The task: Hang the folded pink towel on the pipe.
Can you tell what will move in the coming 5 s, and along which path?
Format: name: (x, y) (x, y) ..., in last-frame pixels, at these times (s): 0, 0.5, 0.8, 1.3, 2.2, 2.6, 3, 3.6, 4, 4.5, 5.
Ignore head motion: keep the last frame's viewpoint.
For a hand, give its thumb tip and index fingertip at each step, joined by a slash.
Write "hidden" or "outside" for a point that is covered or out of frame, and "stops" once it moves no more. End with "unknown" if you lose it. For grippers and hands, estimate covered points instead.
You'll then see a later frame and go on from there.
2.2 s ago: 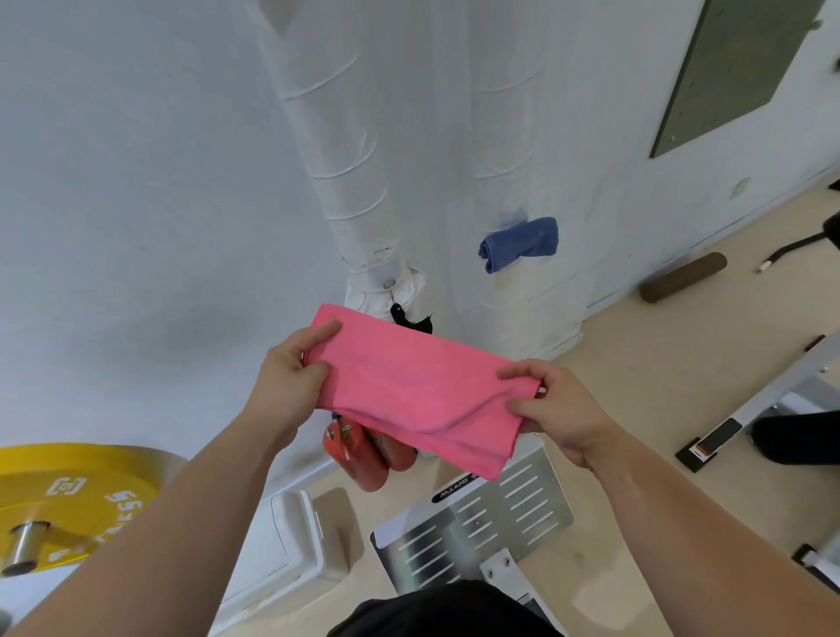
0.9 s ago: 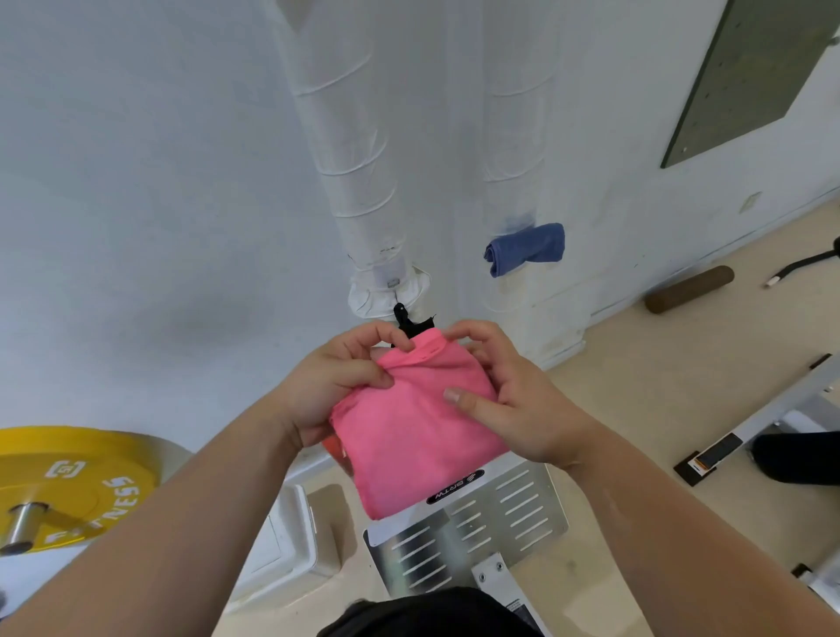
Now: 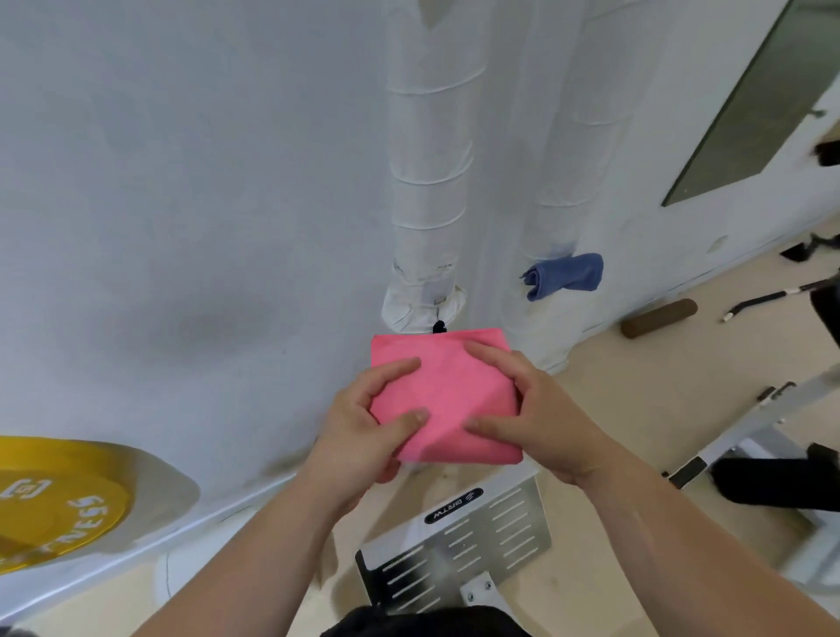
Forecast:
pink towel: (444, 397) (372, 357) (394, 346) (501, 284) (722, 83) outside outside outside outside outside outside
left hand: (421, 407)/(425, 369) (347, 388)/(344, 319) (374, 366)/(376, 331) (478, 295)/(475, 258) (680, 113)/(712, 87) outside outside outside outside outside (693, 1)/outside
right hand: (462, 427)/(465, 344) (403, 395)/(402, 319) (425, 371)/(415, 325) (535, 278)/(532, 248) (711, 116)/(730, 78) outside outside outside outside outside outside

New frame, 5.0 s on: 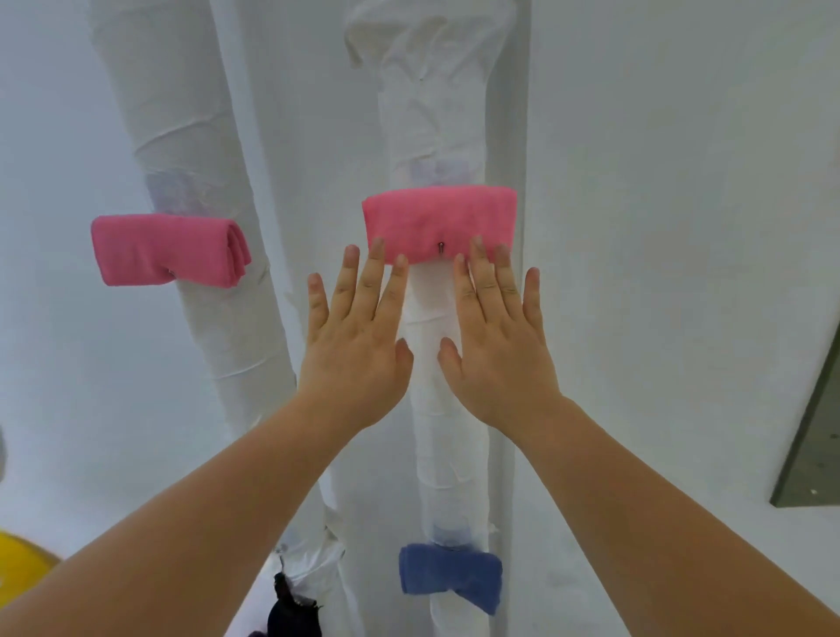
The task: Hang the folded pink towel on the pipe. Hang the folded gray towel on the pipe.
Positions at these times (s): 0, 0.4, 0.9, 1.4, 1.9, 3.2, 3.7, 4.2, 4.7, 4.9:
left hand: (398, 339)/(392, 256) (388, 390)/(374, 322) (227, 525)/(259, 466) outside/(141, 603) outside unknown
right hand: (451, 335)/(472, 257) (425, 391)/(442, 329) (281, 536)/(310, 479) outside outside unknown

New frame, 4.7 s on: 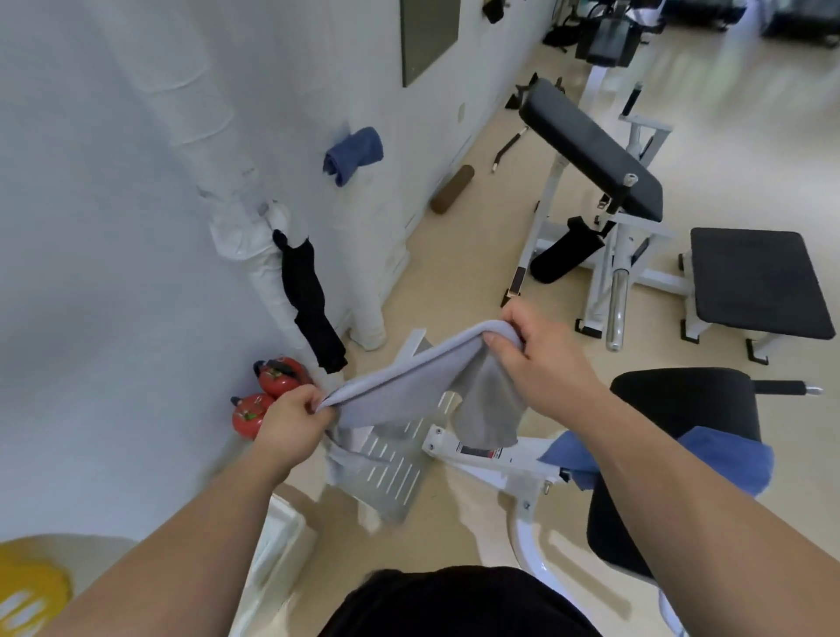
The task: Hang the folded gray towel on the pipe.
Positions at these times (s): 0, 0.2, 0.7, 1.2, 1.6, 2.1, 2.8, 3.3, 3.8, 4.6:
gray towel: (420, 394) (366, 410) (293, 431) (281, 452) (247, 423) (278, 410) (373, 294) (354, 284) (342, 294) (296, 286)
left hand: (332, 407)/(318, 418) (303, 383)/(298, 388) (168, 482)/(181, 485) (232, 426)/(239, 439) (260, 416)/(274, 392) (255, 357)/(282, 356) (345, 260)/(357, 277) (338, 237)/(340, 239) (272, 233)/(279, 236) (225, 236)/(240, 226)
right hand: (489, 330)/(499, 340) (446, 363)/(448, 366) (418, 349)/(413, 364) (349, 391)/(337, 383) (283, 424)/(261, 396) (286, 365)/(286, 361) (345, 267)/(355, 268) (337, 238)/(347, 242) (343, 286)/(349, 277) (389, 305)/(378, 299)

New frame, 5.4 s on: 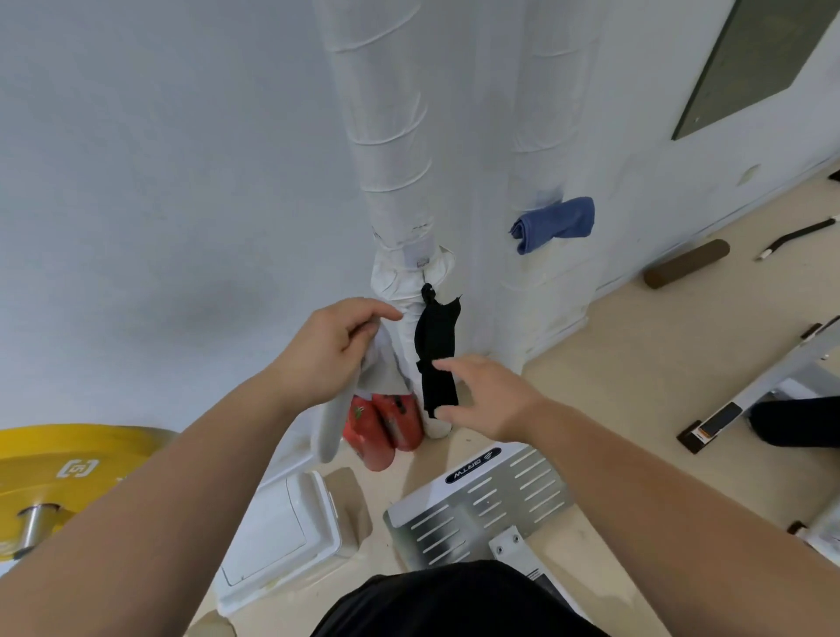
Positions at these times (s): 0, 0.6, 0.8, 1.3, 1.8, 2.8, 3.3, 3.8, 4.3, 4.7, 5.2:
gray towel: (361, 381) (388, 397) (419, 391) (437, 348) (428, 383) (420, 403) (444, 361) (431, 376) (401, 349) (416, 368) (452, 384)
left hand: (366, 322)/(400, 317) (333, 305)/(360, 299) (310, 331)/(330, 320) (322, 298)/(328, 285) (404, 328)/(406, 301) (398, 329)/(416, 307) (395, 334)/(410, 284) (413, 296)/(447, 300) (338, 250)/(370, 234) (327, 321)/(344, 297) (412, 378)/(449, 358)
right hand: (438, 410)/(435, 359) (474, 412)/(479, 421) (505, 371)/(495, 361) (543, 268)/(547, 303) (426, 326)/(430, 337) (435, 382)/(441, 359) (454, 314)/(455, 310) (452, 352)/(466, 343) (454, 399)/(436, 388) (496, 392)/(488, 367) (459, 365)/(460, 335)

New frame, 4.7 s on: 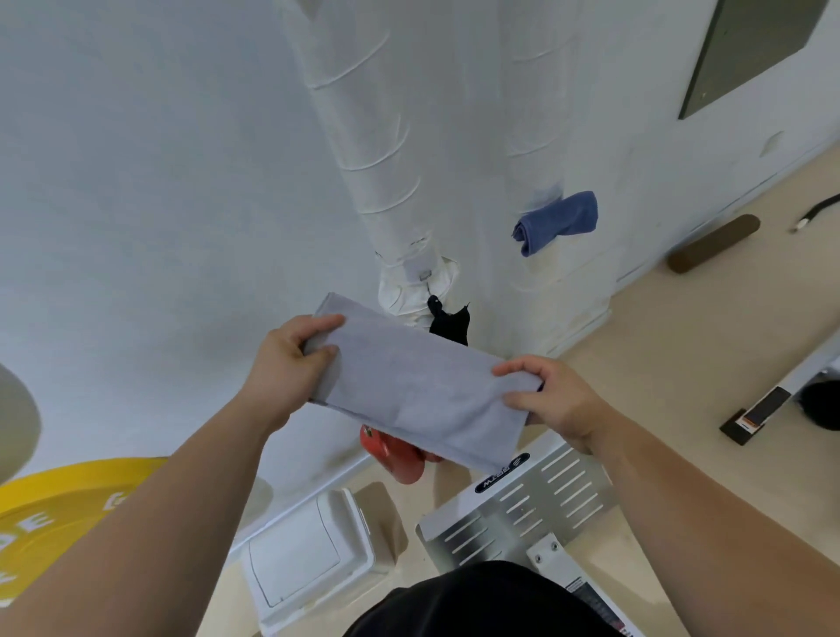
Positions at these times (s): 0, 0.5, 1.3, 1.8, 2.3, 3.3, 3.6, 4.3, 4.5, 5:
gray towel: (420, 384) (455, 397) (431, 410) (465, 371) (417, 343) (239, 220) (240, 120) outside outside hidden
left hand: (329, 344)/(343, 320) (415, 395)/(450, 371) (404, 372)/(422, 322) (430, 373)/(398, 311) (404, 380)/(388, 311) (200, 216)/(165, 168) (195, 139)/(189, 114) outside outside unknown
right hand: (504, 401)/(493, 376) (461, 377)/(458, 348) (453, 372)/(445, 292) (503, 339)/(479, 336) (442, 368)/(426, 296) (277, 193)/(233, 158) (274, 83)/(239, 79) outside outside unknown

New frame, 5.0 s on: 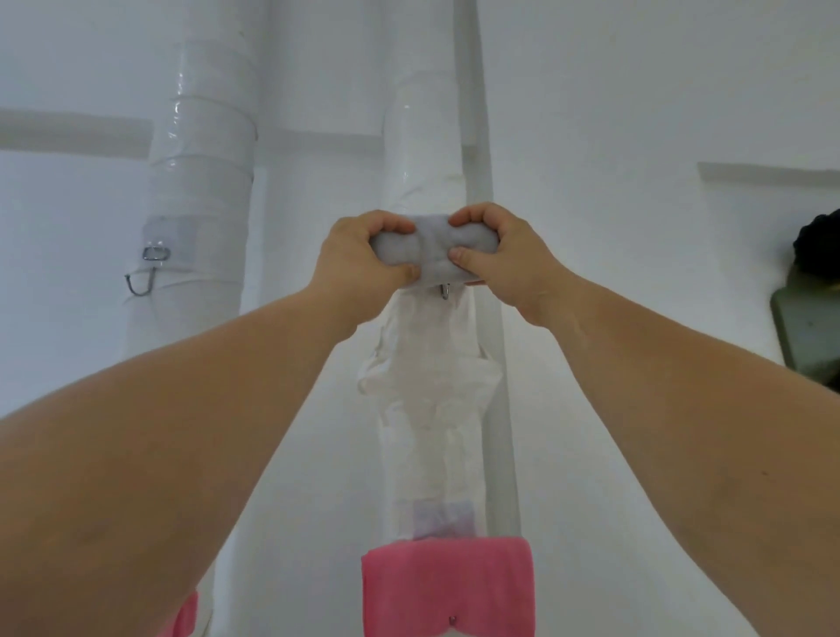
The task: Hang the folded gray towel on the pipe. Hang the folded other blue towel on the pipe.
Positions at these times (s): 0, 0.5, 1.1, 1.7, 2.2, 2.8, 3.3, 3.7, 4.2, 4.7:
gray towel: (434, 250) (443, 258) (443, 265) (443, 269) (446, 268) (446, 266) (436, 268) (436, 268) hidden hidden
left hand: (418, 269)/(412, 232) (432, 281)/(426, 240) (422, 271)/(425, 251) (439, 305)/(426, 244) (439, 303)/(428, 236) (429, 304)/(420, 232) (408, 358)/(380, 270) (270, 532)/(274, 408) outside unknown
right hand: (452, 251)/(451, 225) (462, 267)/(465, 239) (465, 281)/(468, 247) (444, 306)/(465, 241) (458, 313)/(476, 242) (463, 304)/(487, 233) (460, 348)/(490, 270) (353, 546)/(393, 448) outside unknown

